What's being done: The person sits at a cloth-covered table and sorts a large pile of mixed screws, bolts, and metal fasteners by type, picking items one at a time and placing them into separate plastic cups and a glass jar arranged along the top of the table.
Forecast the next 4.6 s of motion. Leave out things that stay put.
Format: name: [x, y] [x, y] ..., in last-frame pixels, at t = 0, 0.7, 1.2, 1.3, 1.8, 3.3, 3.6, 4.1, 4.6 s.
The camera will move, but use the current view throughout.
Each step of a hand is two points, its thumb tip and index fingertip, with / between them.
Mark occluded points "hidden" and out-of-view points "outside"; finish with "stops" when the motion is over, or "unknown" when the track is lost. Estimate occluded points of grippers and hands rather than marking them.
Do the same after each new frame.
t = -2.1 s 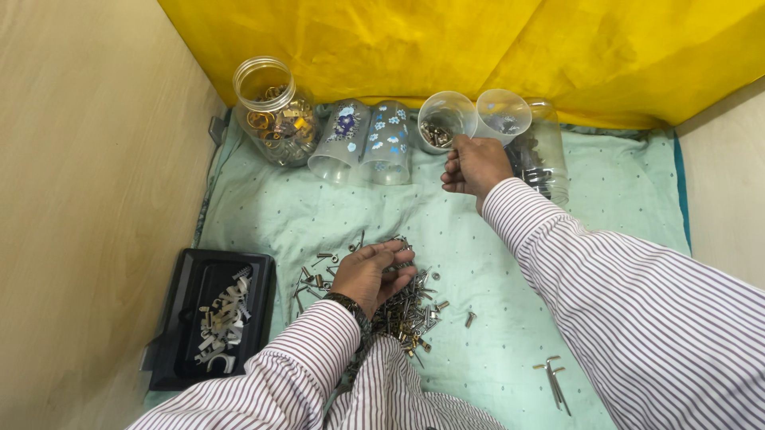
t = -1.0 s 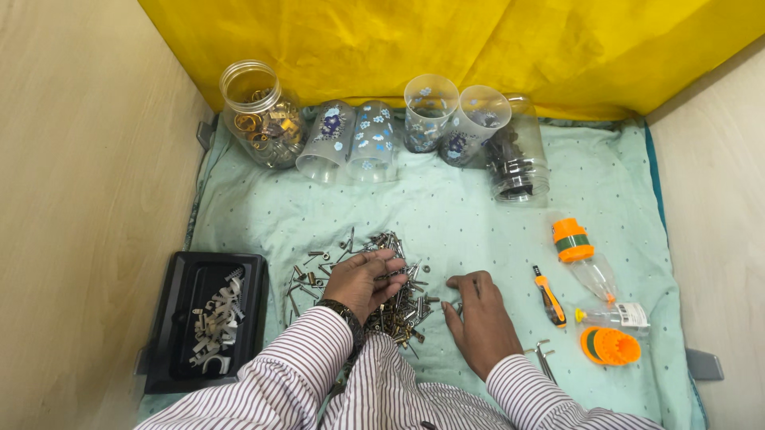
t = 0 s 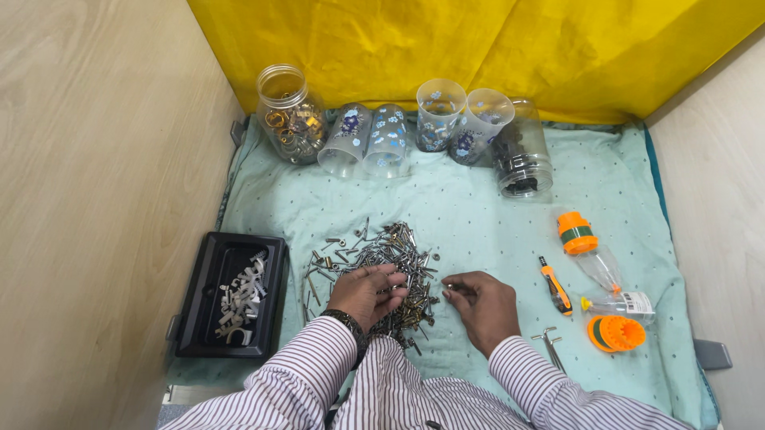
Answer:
small bunch of metal fasteners: [452, 288] [434, 307] [429, 313] [429, 311] [439, 310] [434, 303] [436, 302] [431, 325] [425, 315]
left hand: [384, 276]/[393, 269] [374, 331]/[378, 299] [361, 322]/[364, 306] [358, 322]/[360, 309] [359, 313]/[351, 306] [347, 313]/[341, 302] [348, 322]/[330, 293] [329, 338]/[316, 316] [317, 336]/[309, 319]
right hand: [447, 294]/[448, 282] [426, 312]/[425, 299] [414, 324]/[418, 305] [415, 319]/[418, 301] [416, 315]/[428, 314] [421, 303]/[431, 297] [411, 305]/[437, 285] [414, 342]/[432, 322] [416, 327]/[431, 315]

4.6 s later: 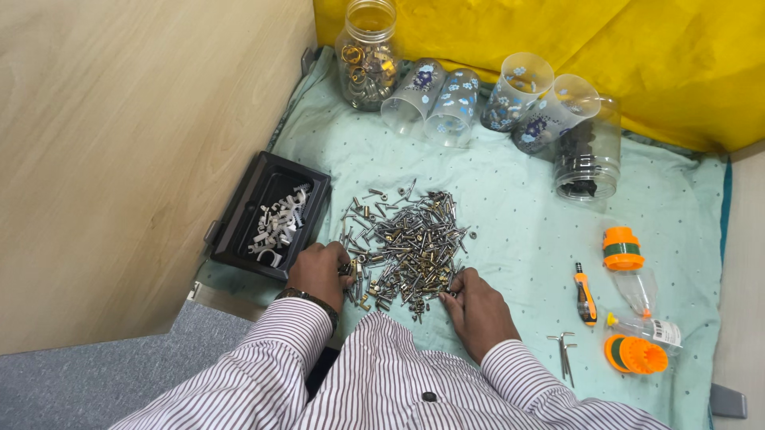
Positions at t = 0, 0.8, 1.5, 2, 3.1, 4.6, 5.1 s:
small bunch of metal fasteners: [454, 288] [482, 291] [461, 291] [445, 291] [432, 265] [431, 288] [421, 276]
left hand: [347, 278]/[342, 261] [364, 245]/[358, 240] [417, 253]/[405, 250] [413, 247]/[405, 262] [420, 277]/[410, 265] [422, 288]/[421, 273] [417, 287]/[413, 273]
right hand: [442, 296]/[460, 290] [461, 276]/[471, 276] [434, 277]/[422, 273] [447, 266]/[429, 267] [447, 253]/[439, 254] [439, 275]/[421, 267] [432, 279]/[425, 266]

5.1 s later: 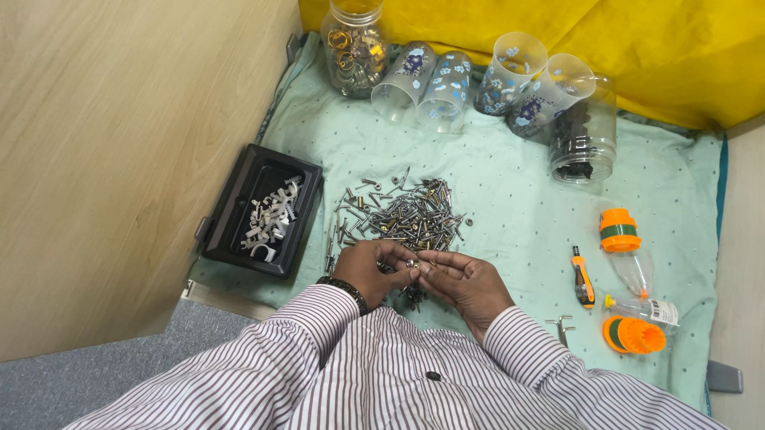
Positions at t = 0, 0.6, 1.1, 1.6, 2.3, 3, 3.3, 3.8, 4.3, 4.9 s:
small bunch of metal fasteners: [418, 265] [421, 269] [433, 273] [457, 272] [511, 171] [554, 58] [550, 41] hidden hidden hidden
left hand: [415, 276]/[410, 262] [414, 268]/[410, 258] [422, 269]/[422, 265] [429, 260]/[427, 255] [521, 180]/[514, 155] [508, 123]/[516, 117] [474, 122]/[483, 118] [432, 199]/[430, 190] [384, 275]/[370, 229] [355, 288]/[357, 249]
right hand: [430, 267]/[422, 255] [428, 265]/[420, 267] [444, 253]/[424, 260] [467, 252]/[445, 255] [563, 164]/[527, 156] [614, 52]/[561, 53] [616, 25]/[568, 34] [527, 133]/[504, 130] [432, 277]/[463, 217] [427, 277]/[446, 217]

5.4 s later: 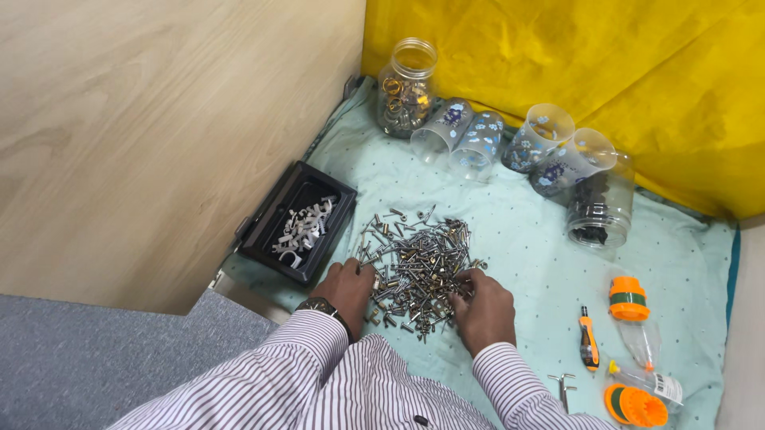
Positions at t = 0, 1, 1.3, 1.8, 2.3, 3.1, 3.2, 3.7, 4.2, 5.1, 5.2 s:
small bunch of metal nuts and sleeves: hidden [481, 306] [486, 312] [492, 323] [476, 318] [461, 286] [466, 275] [451, 273] [463, 286] [473, 300] [470, 304]
left hand: [354, 312]/[365, 275] [373, 274]/[371, 266] [379, 277]/[376, 251] [400, 264]/[401, 247] [410, 266]/[405, 254] [403, 285]/[407, 267] [388, 279]/[390, 261] [411, 279]/[426, 260] [416, 275]/[408, 265] [421, 271]/[422, 261] [421, 270]/[434, 255]
right hand: [451, 296]/[461, 276] [461, 309]/[467, 297] [462, 306]/[470, 309] [479, 316]/[483, 307] [464, 309]/[463, 299] [440, 276]/[437, 275] [448, 270]/[451, 260] [437, 281]/[453, 269] [448, 288]/[460, 290] [477, 289]/[479, 288] [479, 291]/[475, 288]

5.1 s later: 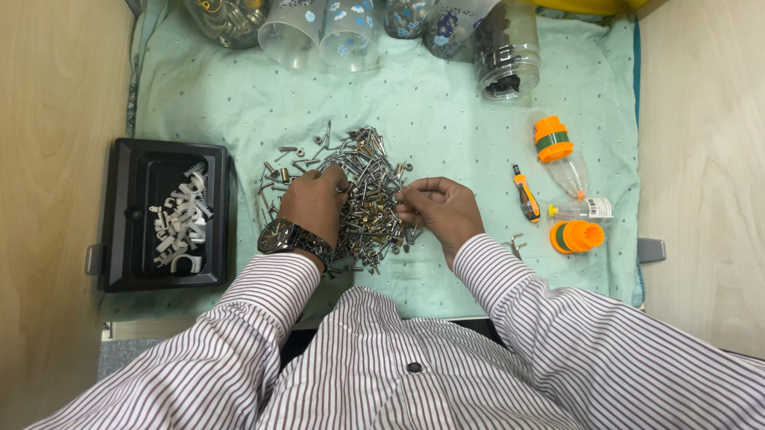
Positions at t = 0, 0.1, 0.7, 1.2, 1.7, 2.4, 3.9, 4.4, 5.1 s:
small bunch of metal nuts and sleeves: [406, 203] [405, 209] [388, 203] [413, 168] [446, 78] outside hidden hidden hidden
left hand: [343, 197]/[339, 185] [341, 196]/[348, 174] [373, 203]/[391, 185] [378, 174]/[374, 150] [450, 92]/[433, 53] outside [307, 165]/[308, 140] [264, 188]/[251, 156] [265, 169]/[256, 157]
right hand: [405, 191]/[408, 189] [408, 192]/[404, 190] [408, 173]/[384, 185] [423, 144]/[400, 138] [488, 51]/[450, 50] outside [352, 163]/[362, 120] [380, 144]/[382, 124] [375, 157]/[387, 129]

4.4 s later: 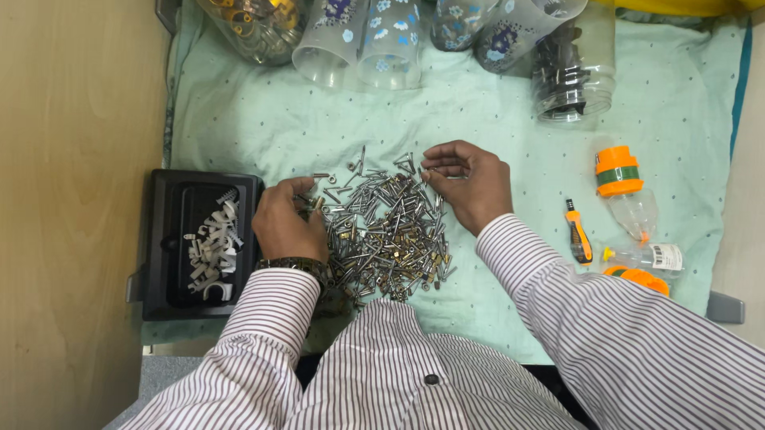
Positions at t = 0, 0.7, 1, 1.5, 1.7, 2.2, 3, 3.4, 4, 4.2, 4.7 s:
small bunch of silver and brass fasteners: hidden hidden hidden [414, 182] [417, 183] [430, 232] [464, 251] [474, 238] [473, 246] [447, 239] [443, 229]
left hand: [314, 213]/[305, 185] [316, 197]/[309, 186] [326, 211]/[320, 193] [317, 202]/[317, 196] [313, 203]/[312, 196] [344, 206]/[353, 197] [376, 254]/[359, 211] [378, 222]/[376, 204] [410, 235]/[403, 227] [377, 226]/[377, 210] [322, 255]/[304, 225]
right hand: [425, 177]/[428, 158] [418, 189]/[431, 162] [419, 189]/[421, 157] [402, 194]/[411, 182] [410, 187]/[412, 184] [420, 188]/[401, 213] [431, 269]/[444, 237] [449, 245]/[457, 232] [446, 243]/[443, 235] [423, 245]/[431, 223] [418, 242]/[432, 232]

